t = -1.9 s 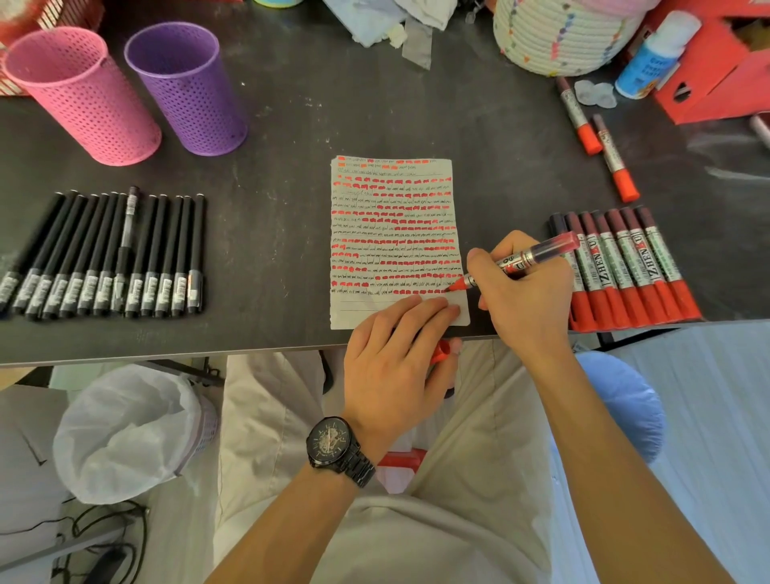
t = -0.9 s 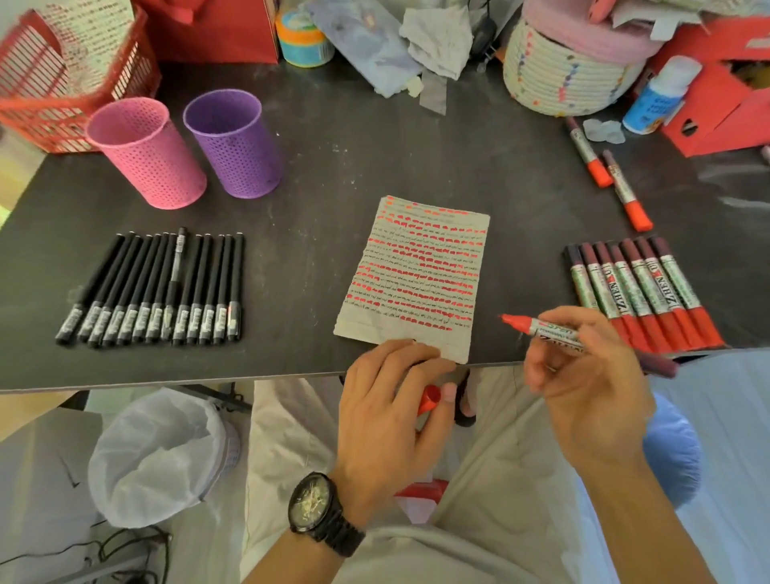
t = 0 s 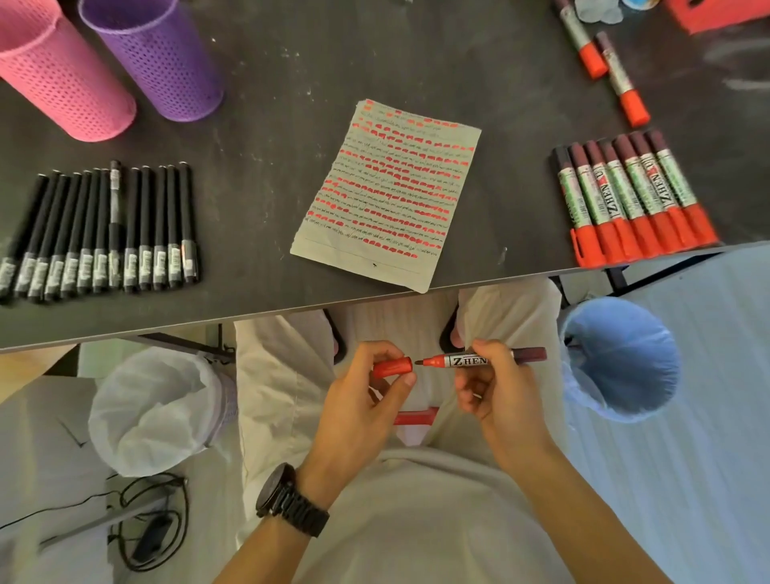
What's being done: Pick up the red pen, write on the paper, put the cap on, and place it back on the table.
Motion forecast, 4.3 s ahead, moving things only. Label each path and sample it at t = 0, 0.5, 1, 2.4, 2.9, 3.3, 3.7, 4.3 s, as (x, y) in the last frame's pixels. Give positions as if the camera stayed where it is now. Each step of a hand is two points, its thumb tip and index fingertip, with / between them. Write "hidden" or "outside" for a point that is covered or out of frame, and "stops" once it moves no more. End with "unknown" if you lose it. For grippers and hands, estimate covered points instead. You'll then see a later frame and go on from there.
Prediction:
lined paper with red marks: (391, 193) (391, 193) (391, 193) (391, 193) (391, 193) (400, 191) (419, 189) (396, 171)
red marker: (484, 358) (447, 368) (408, 385) (453, 312) (636, 218) outside (746, 168) (718, 170)
red marker cap: (392, 367) (399, 374) (373, 368) (409, 294) (552, 261) (754, 161) (764, 215) (738, 212)
left hand: (414, 376)/(405, 359) (419, 382)/(419, 358) (405, 382)/(399, 358) (393, 271)/(413, 286) (517, 283)/(548, 253) (371, 209)/(386, 167) (416, 225)/(404, 197) (396, 216)/(389, 181)
right hand: (470, 340)/(463, 364) (441, 348)/(440, 368) (414, 393)/(415, 407) (442, 323)/(455, 334) (547, 257)/(519, 247) (731, 133)/(746, 94) (710, 180)/(706, 174) (685, 134)/(692, 127)

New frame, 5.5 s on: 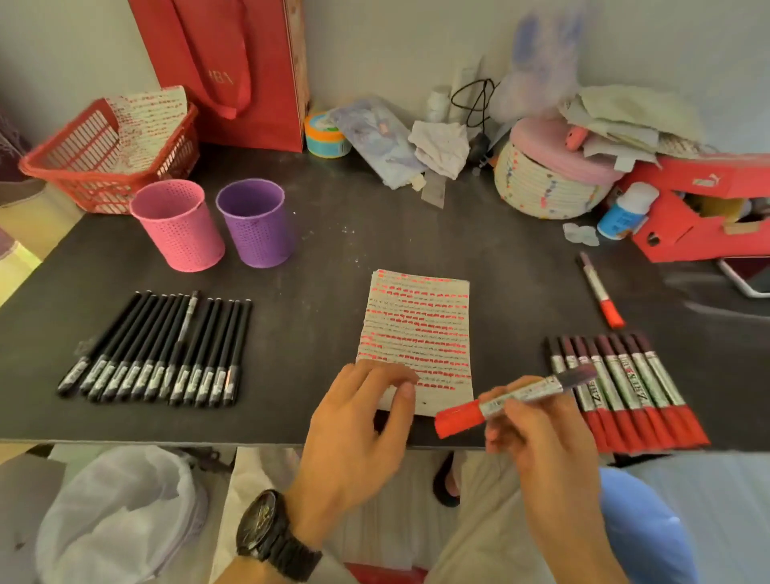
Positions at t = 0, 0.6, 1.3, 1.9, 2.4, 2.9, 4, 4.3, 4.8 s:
red marker: (515, 401) (500, 483) (506, 358) (517, 371) (515, 370) (544, 379) (547, 434) (524, 442) (502, 456)
red marker cap: (458, 420) (463, 428) (468, 436) (467, 440) (465, 441) (462, 438) (429, 430) (441, 441) (437, 439)
left hand: (408, 386)/(415, 382) (446, 468)/(430, 528) (478, 440)/(461, 418) (467, 431)/(460, 422) (464, 431)/(460, 423) (464, 432)/(462, 415) (445, 442)/(458, 411) (460, 454)/(470, 419) (453, 455)/(460, 430)
right hand: (499, 403)/(499, 402) (514, 421)/(513, 473) (507, 322)/(479, 345) (482, 360)/(494, 381) (479, 358)/(492, 380) (502, 347)/(511, 373) (568, 397)/(506, 436) (535, 406)/(490, 437) (503, 468)/(483, 438)

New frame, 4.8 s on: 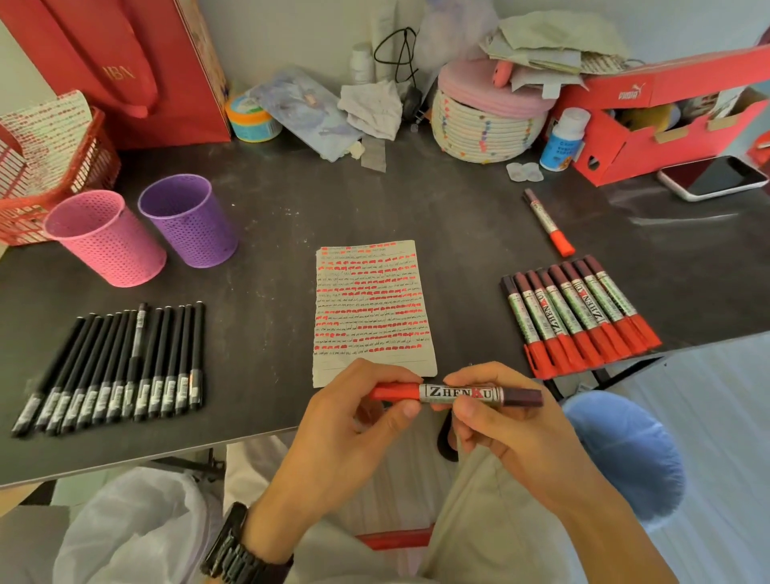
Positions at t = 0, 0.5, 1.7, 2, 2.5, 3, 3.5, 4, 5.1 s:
red marker: (457, 394) (448, 416) (480, 345) (695, 259) (643, 298) (633, 293) stops
red marker: (549, 223) (549, 223) (549, 223) (549, 223) (549, 223) (549, 223) (545, 218) (494, 202) (464, 377)
red marker cap: (395, 393) (395, 404) (419, 374) (667, 311) (668, 330) (661, 327) hidden hidden hidden
red marker cap: (563, 243) (563, 243) (563, 243) (563, 243) (563, 243) (563, 243) (526, 244) (479, 245) (420, 386)
left hand: (416, 404)/(420, 380) (408, 414)/(417, 391) (386, 296)/(402, 307) (347, 314)/(335, 277) (354, 327)/(340, 287) (353, 324)/(338, 282) (352, 324)/(339, 283) (345, 321)/(334, 291) (415, 362)/(412, 425)
right hand: (458, 405)/(444, 383) (459, 413)/(437, 394) (480, 339)/(474, 333) (685, 240)/(664, 235) (623, 274)/(625, 280) (612, 266)/(618, 270) (538, 226)/(565, 219) (487, 213)/(488, 212) (471, 312)/(494, 367)

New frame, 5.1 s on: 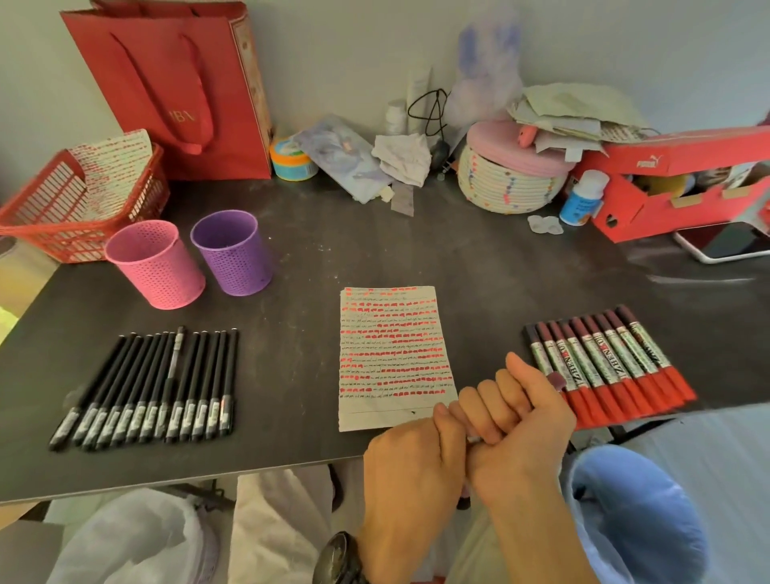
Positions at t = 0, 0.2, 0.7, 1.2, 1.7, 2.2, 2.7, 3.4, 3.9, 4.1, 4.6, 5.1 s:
red marker: (493, 425) (567, 382) (507, 356) (502, 369) (497, 369) (499, 367) (507, 365) (486, 382) (469, 388) (454, 394) (418, 444) (442, 469)
red marker cap: (446, 429) (433, 458) (413, 368) (409, 373) (409, 373) (408, 373) (406, 376) (419, 380) (412, 373) (407, 373) (391, 403) (423, 415)
left hand: (445, 406)/(440, 469) (417, 414)/(421, 478) (446, 401)/(417, 363) (444, 408)/(412, 361) (446, 409)/(411, 360) (447, 410)/(412, 360) (419, 379)/(414, 372) (422, 385)/(421, 348) (415, 377)/(425, 360) (410, 376)/(418, 352) (368, 310)/(359, 358) (407, 350)/(386, 401)
right hand: (501, 361)/(523, 417) (564, 330)/(587, 390) (471, 326)/(472, 347) (467, 358)/(479, 379) (466, 358)/(476, 377) (468, 358)/(480, 378) (488, 347)/(476, 358) (471, 368)/(469, 380) (487, 394)/(458, 365) (468, 399)/(449, 376) (425, 448)/(397, 431) (449, 476)/(447, 484)

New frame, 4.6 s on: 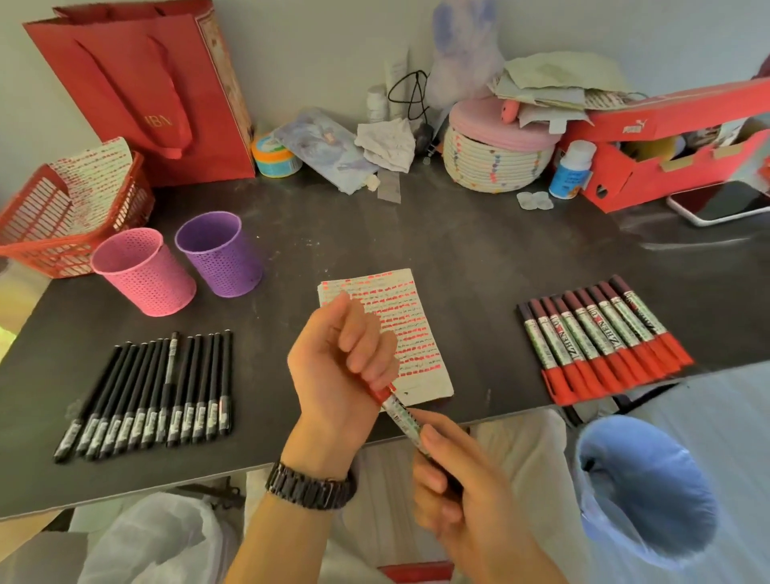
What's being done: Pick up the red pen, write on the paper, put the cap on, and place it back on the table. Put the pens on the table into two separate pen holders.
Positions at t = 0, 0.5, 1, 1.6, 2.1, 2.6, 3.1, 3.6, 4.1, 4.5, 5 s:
red marker: (410, 429) (436, 452) (500, 420) (505, 352) (532, 344) hidden hidden hidden hidden hidden hidden
red marker cap: (381, 391) (415, 401) (447, 409) (504, 399) hidden hidden hidden hidden hidden hidden hidden
bunch of red markers: (552, 352) (552, 352) (552, 352) (552, 352) (554, 350) (517, 342) (506, 339) (504, 322) (531, 334) (528, 325) (510, 308)
bunch of red markers: (608, 336) (608, 336) (608, 336) (608, 336) (600, 334) (600, 333) (599, 328) (647, 315) (604, 322) (602, 319) (577, 315)
left hand: (350, 300)/(345, 349) (395, 338)/(376, 389) (486, 404)/(492, 412) (518, 347)/(500, 294) (565, 329)/(519, 313) (539, 329)/(507, 304) (537, 331)/(501, 308) (526, 289)/(518, 291) (572, 316)/(554, 322) (573, 298)/(565, 316) (576, 284)/(563, 294)
right hand: (418, 433)/(391, 418) (443, 458)/(442, 466) (514, 423)/(515, 418) (592, 342)/(606, 325) (571, 330)/(605, 332) (555, 328)/(588, 335) (551, 326)/(576, 322) (604, 292)/(649, 290) (570, 314)/(588, 326) (570, 315)/(569, 313) (549, 303)/(533, 293)

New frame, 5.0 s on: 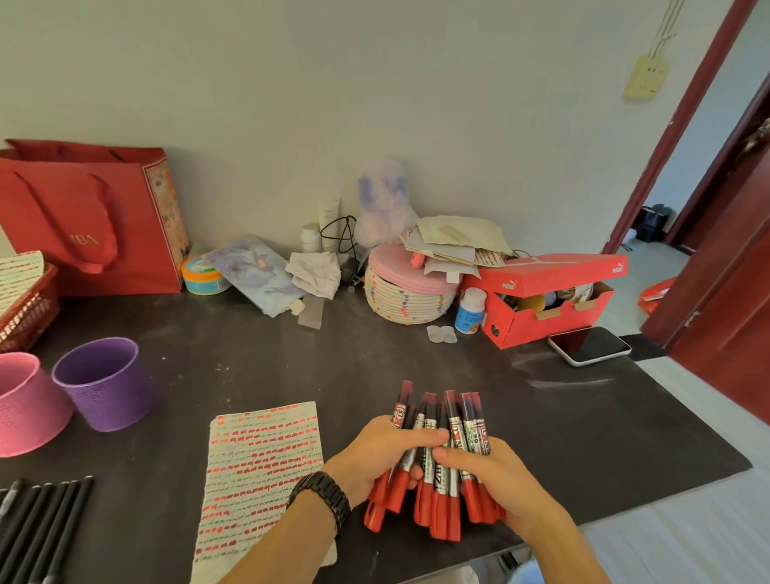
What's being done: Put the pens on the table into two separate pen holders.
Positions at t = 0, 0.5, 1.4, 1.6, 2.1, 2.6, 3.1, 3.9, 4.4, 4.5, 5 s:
bunch of red markers: (395, 458) (383, 445) (377, 411) (380, 423) (387, 424) (380, 429) (388, 437) (204, 393) outside outside outside
bunch of red markers: (458, 465) (452, 446) (453, 445) (451, 440) (452, 435) (448, 445) (454, 444) (425, 435) (210, 341) (147, 320) (4, 332)
left hand: (453, 435)/(448, 439) (420, 415)/(421, 413) (397, 387)/(391, 380) (403, 402)/(393, 389) (415, 415)/(403, 405) (409, 416)/(396, 407) (413, 424)/(407, 407) (252, 375)/(239, 359) outside outside outside
right hand: (430, 452)/(422, 437) (418, 432)/(418, 421) (416, 427)/(430, 415) (414, 425)/(428, 416) (417, 429)/(431, 417) (412, 430)/(432, 427) (415, 436)/(434, 425) (381, 425)/(396, 426) (173, 318)/(174, 326) (102, 293)/(110, 300) outside

